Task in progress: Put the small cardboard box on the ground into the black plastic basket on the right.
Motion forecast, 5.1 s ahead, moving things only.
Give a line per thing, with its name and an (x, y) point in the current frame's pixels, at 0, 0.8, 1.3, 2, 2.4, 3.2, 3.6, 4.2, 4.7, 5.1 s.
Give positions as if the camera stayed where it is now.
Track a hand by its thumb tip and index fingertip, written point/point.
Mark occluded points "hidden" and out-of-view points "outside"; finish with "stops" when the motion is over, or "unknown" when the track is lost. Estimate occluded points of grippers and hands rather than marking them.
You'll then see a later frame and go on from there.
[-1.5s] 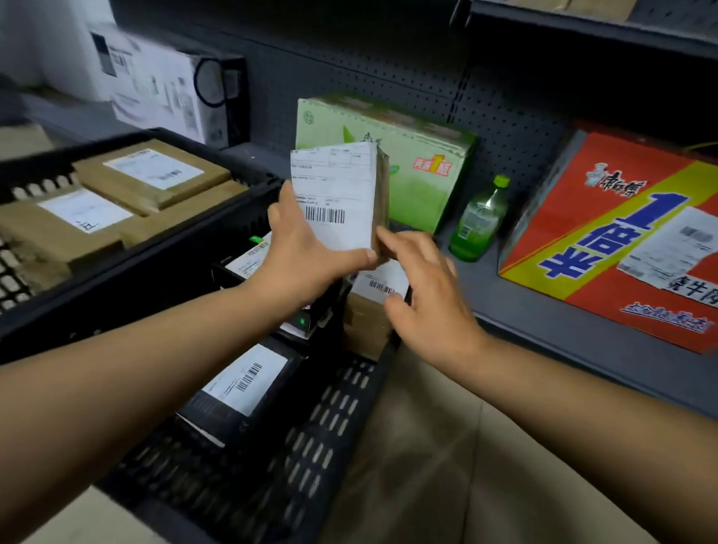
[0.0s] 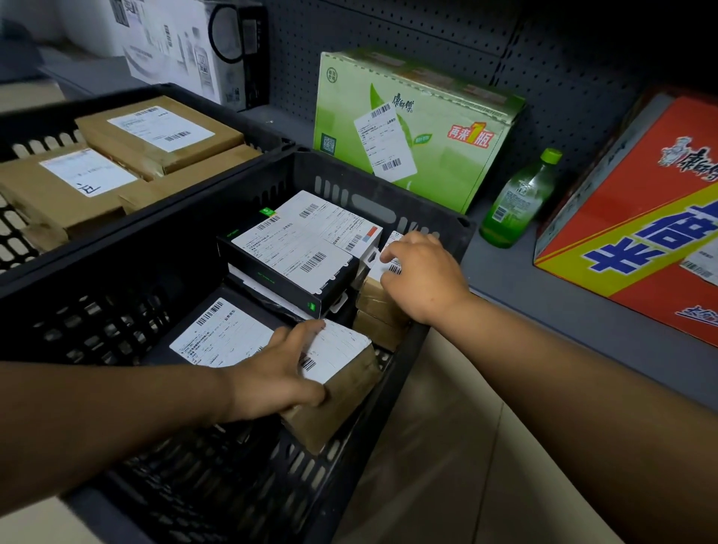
small taped cardboard box with white label: (331, 381) (347, 364) (348, 378) (359, 376) (361, 374) (360, 373) (362, 376) (360, 374) (352, 388) hidden
left hand: (330, 396)/(330, 316) (353, 383)/(335, 307) (306, 424)/(364, 335) (336, 389)/(369, 326) (332, 390)/(377, 330) (347, 382)/(373, 348) (347, 385)/(382, 343) (343, 391)/(382, 340) (340, 383)/(396, 343) (463, 357)/(549, 299)
right hand: (387, 268)/(380, 254) (384, 268)/(380, 256) (384, 268)/(380, 256) (383, 271)/(379, 260) (382, 272)/(378, 263) (386, 269)/(379, 262) (393, 300)/(404, 251) (383, 295)/(399, 232) (472, 314)/(474, 262) outside

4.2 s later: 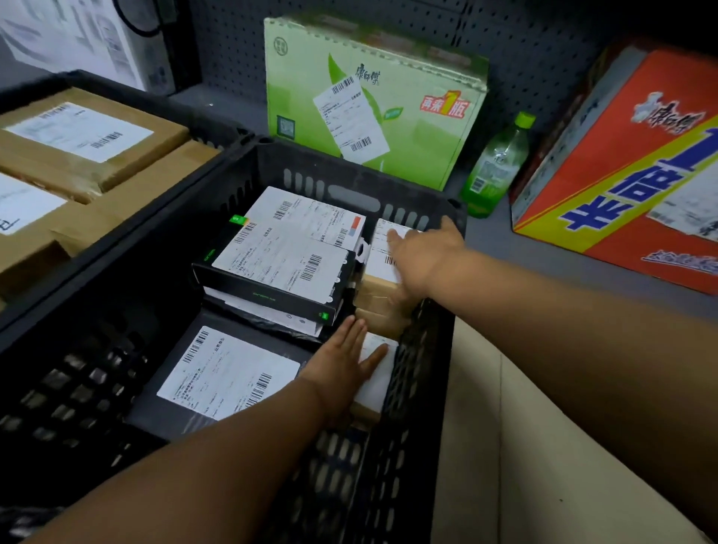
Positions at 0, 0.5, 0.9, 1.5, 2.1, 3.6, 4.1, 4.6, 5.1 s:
small taped cardboard box with white label: (372, 376) (357, 398) stops
small brown cardboard box with white label: hidden hidden hidden outside outside outside outside outside (488, 221)
left hand: (359, 396)/(389, 338) (361, 395)/(411, 344) (516, 370)/(594, 295) outside outside outside outside outside (485, 192)/(406, 148)
right hand: (387, 294)/(391, 223) (500, 312)/(492, 255) outside outside outside outside outside outside (449, 311)/(551, 175)

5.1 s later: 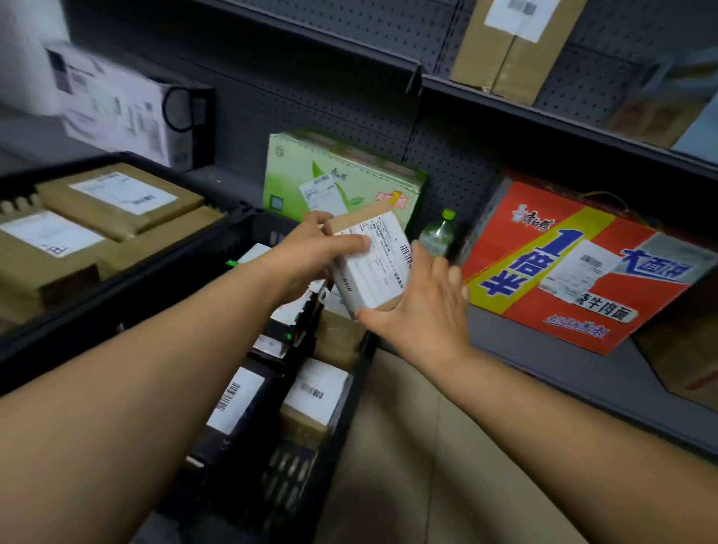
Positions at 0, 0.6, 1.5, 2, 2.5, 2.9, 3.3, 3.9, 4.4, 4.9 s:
small brown cardboard box with white label: (372, 258) (291, 319) (297, 369) (301, 366) (320, 370) stops
left hand: (374, 245)/(343, 222) (315, 294)/(315, 254) (242, 308)/(273, 277) (263, 329)/(282, 271) (405, 322)/(438, 281) (630, 507)/(681, 479) outside outside outside outside
right hand: (357, 311)/(413, 240) (295, 364)/(296, 257) (312, 383)/(308, 336) (299, 375)/(309, 343) (471, 390)/(472, 384) outside outside outside outside outside

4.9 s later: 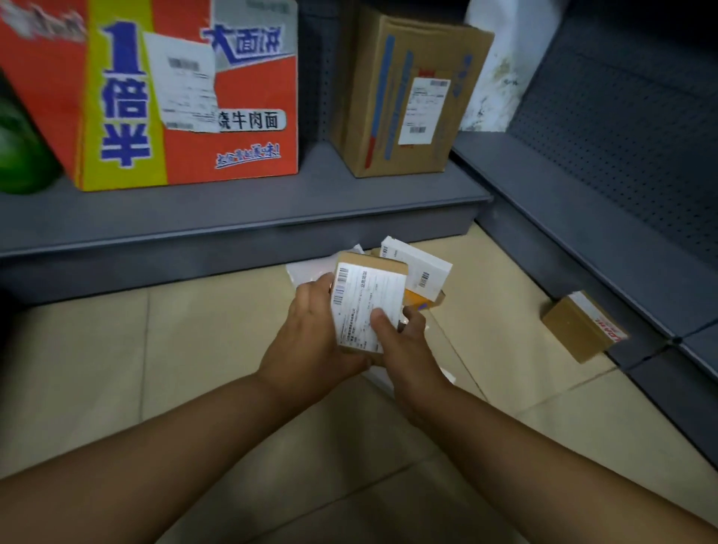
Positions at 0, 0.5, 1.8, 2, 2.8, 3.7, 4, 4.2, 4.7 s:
small brown cardboard box with white label: (368, 303) outside hidden outside outside outside stops
left hand: (383, 355)/(346, 269) (78, 319)/outside outside outside outside outside outside (146, 344)/(179, 279) (462, 308)/(476, 269)
right hand: (372, 309)/(394, 297) (62, 275)/(80, 257) outside outside outside outside (52, 374)/outside (246, 352)/(214, 299) (519, 341)/(513, 305)

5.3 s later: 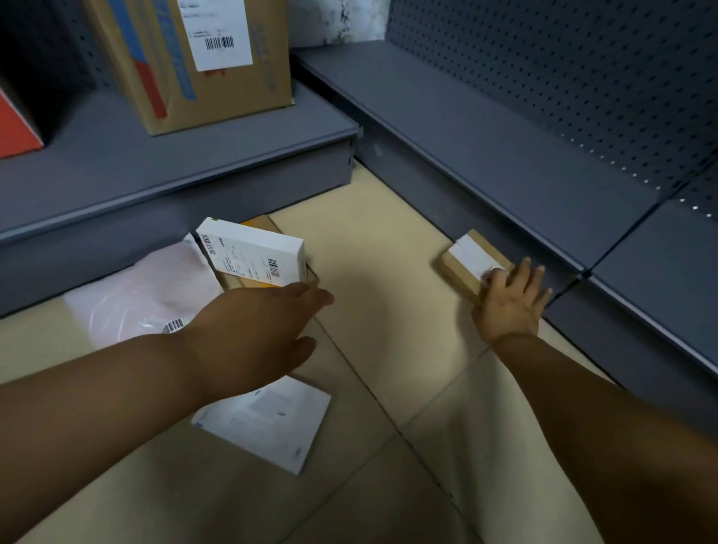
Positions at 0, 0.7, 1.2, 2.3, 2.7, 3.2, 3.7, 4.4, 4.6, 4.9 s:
small cardboard box with red-lettered white tape: (476, 267) (336, 274) outside hidden hidden hidden hidden hidden hidden hidden
left hand: (325, 327)/(346, 276) (175, 372)/(193, 295) outside unknown
right hand: (483, 308)/(494, 282) (351, 333)/(367, 259) outside unknown

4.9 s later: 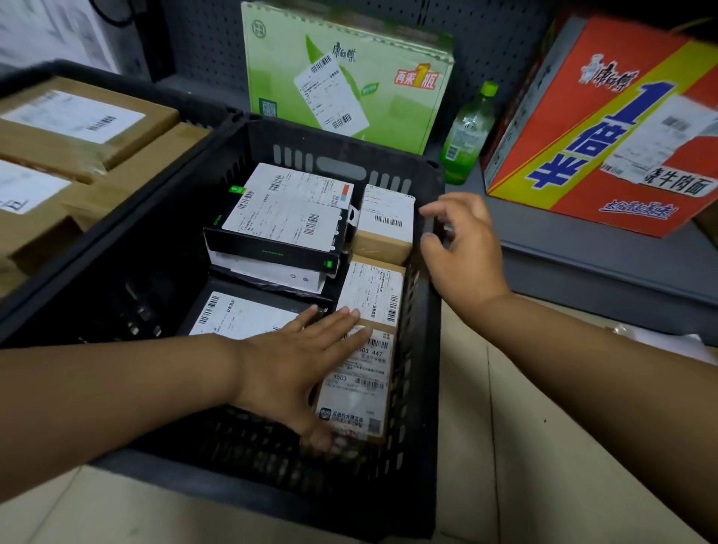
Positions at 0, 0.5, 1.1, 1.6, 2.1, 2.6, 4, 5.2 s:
small cardboard box with red-lettered white tape: (357, 384) (348, 398) stops
flat white box: outside outside outside outside (677, 460) (668, 374) (626, 242) (228, 303)
left hand: (336, 441)/(373, 319) (535, 332)/(558, 250) (694, 373)/outside (703, 427)/outside (648, 412)/(654, 362) (624, 344)/(620, 329) (546, 220)/(544, 204) (169, 173)/(180, 169)
right hand: (430, 232)/(421, 211) (650, 306)/(650, 250) outside outside (696, 517)/(696, 434) (698, 387)/outside (627, 305)/(702, 222) (268, 347)/(262, 288)

